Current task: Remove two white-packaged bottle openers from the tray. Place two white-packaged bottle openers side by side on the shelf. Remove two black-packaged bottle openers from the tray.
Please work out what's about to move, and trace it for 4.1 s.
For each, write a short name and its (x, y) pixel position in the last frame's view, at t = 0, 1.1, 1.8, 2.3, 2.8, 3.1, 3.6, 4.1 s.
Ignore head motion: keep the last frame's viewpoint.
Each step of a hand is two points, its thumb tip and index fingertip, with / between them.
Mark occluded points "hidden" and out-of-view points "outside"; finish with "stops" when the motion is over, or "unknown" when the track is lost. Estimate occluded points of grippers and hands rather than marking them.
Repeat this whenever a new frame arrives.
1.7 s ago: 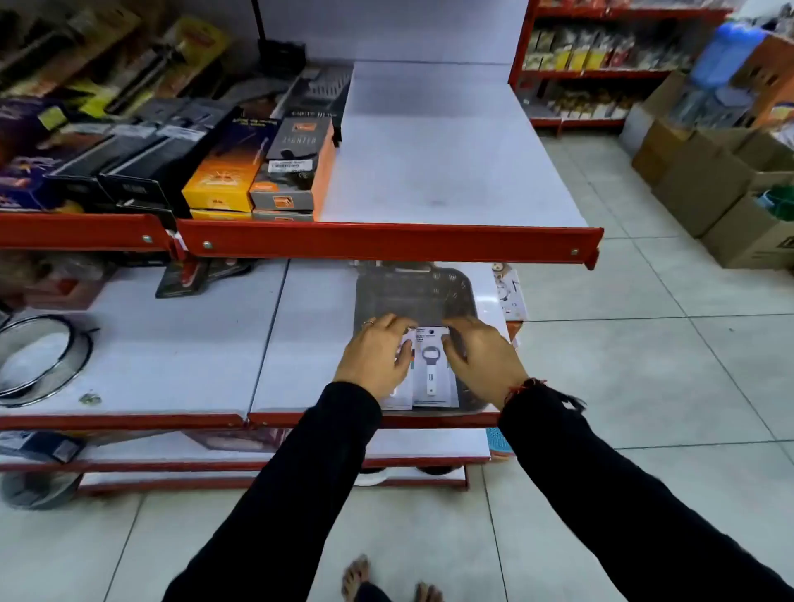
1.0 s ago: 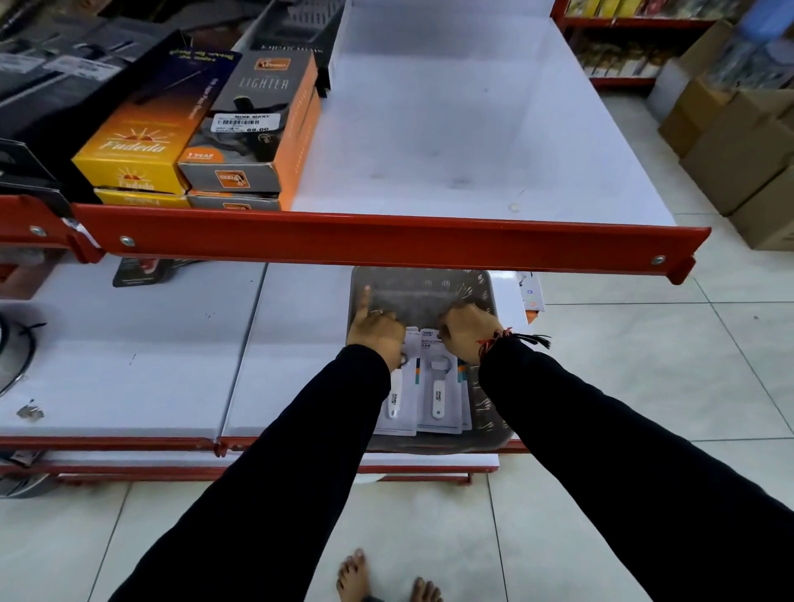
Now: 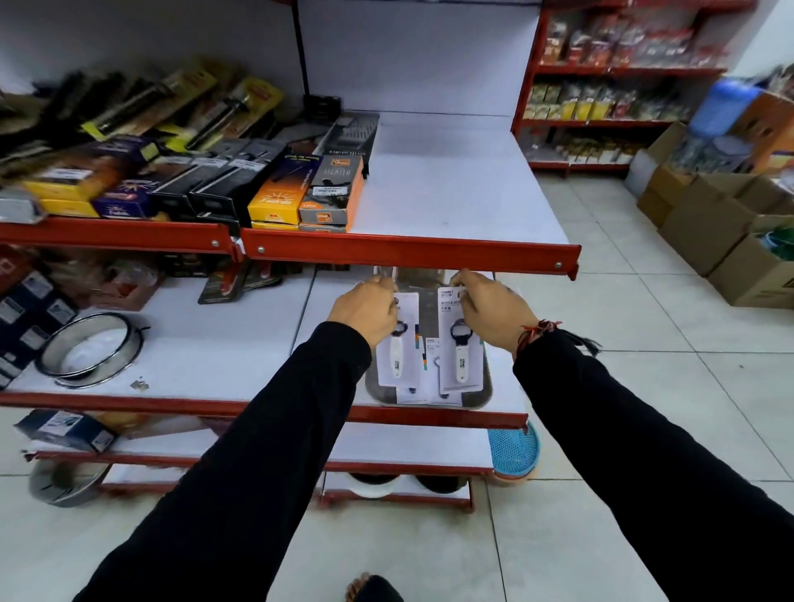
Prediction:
white-handled bottle opener pack: (397, 341) (392, 193) (392, 213) stops
white-handled bottle opener pack: (460, 340) (442, 192) (439, 215) stops
left hand: (389, 298)/(392, 288) (382, 144)/(386, 145) (392, 175)/(387, 181) (425, 191)/(417, 197) (405, 315)/(412, 308) (396, 337)/(403, 328) (409, 354)/(406, 335) (402, 328)/(407, 321)
right hand: (467, 291)/(455, 283) (447, 151)/(436, 149) (438, 179)/(432, 182) (464, 188)/(469, 197) (455, 323)/(454, 318) (444, 340)/(441, 332) (445, 338)/(448, 334) (449, 325)/(445, 321)

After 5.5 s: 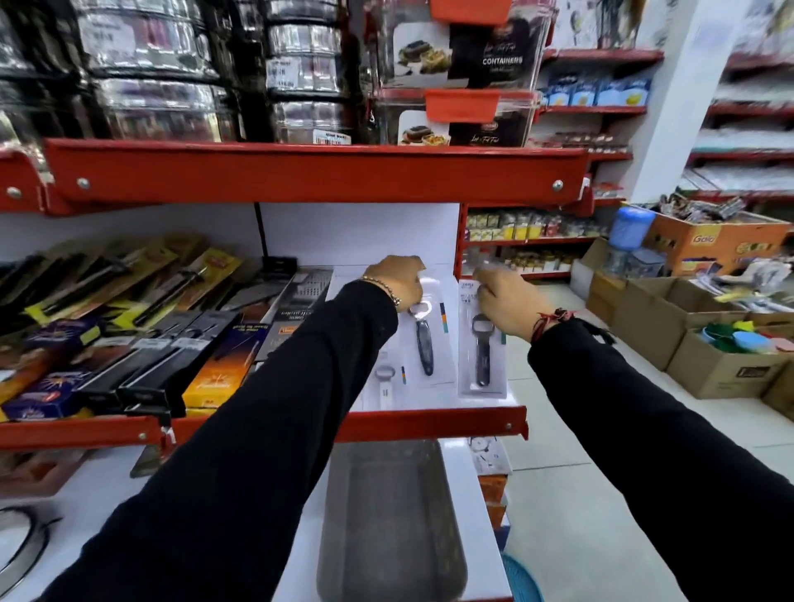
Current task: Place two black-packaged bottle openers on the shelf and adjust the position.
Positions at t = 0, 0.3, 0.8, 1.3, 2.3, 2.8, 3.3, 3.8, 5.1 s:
black-handled bottle opener pack: (424, 335) (426, 355) (428, 384) (428, 384) (428, 384) (428, 384) (429, 380) (422, 379) (421, 379)
black-handled bottle opener pack: (483, 341) (476, 355) (476, 382) (476, 382) (476, 382) (476, 382) (472, 378) stops
left hand: (408, 286)/(416, 273) (412, 314)/(420, 310) (419, 340)/(430, 339) (381, 342)/(381, 328) (337, 404)/(339, 359) (350, 389)/(346, 343) (443, 391)/(432, 360) (434, 394)/(425, 359) (433, 397)/(424, 361)
right hand: (486, 290)/(476, 296) (471, 310)/(465, 317) (469, 338)/(460, 335) (422, 339)/(419, 328) (375, 403)/(376, 365) (386, 370)/(390, 339) (468, 386)/(463, 357) (457, 386)/(455, 357) (449, 390)/(453, 363)

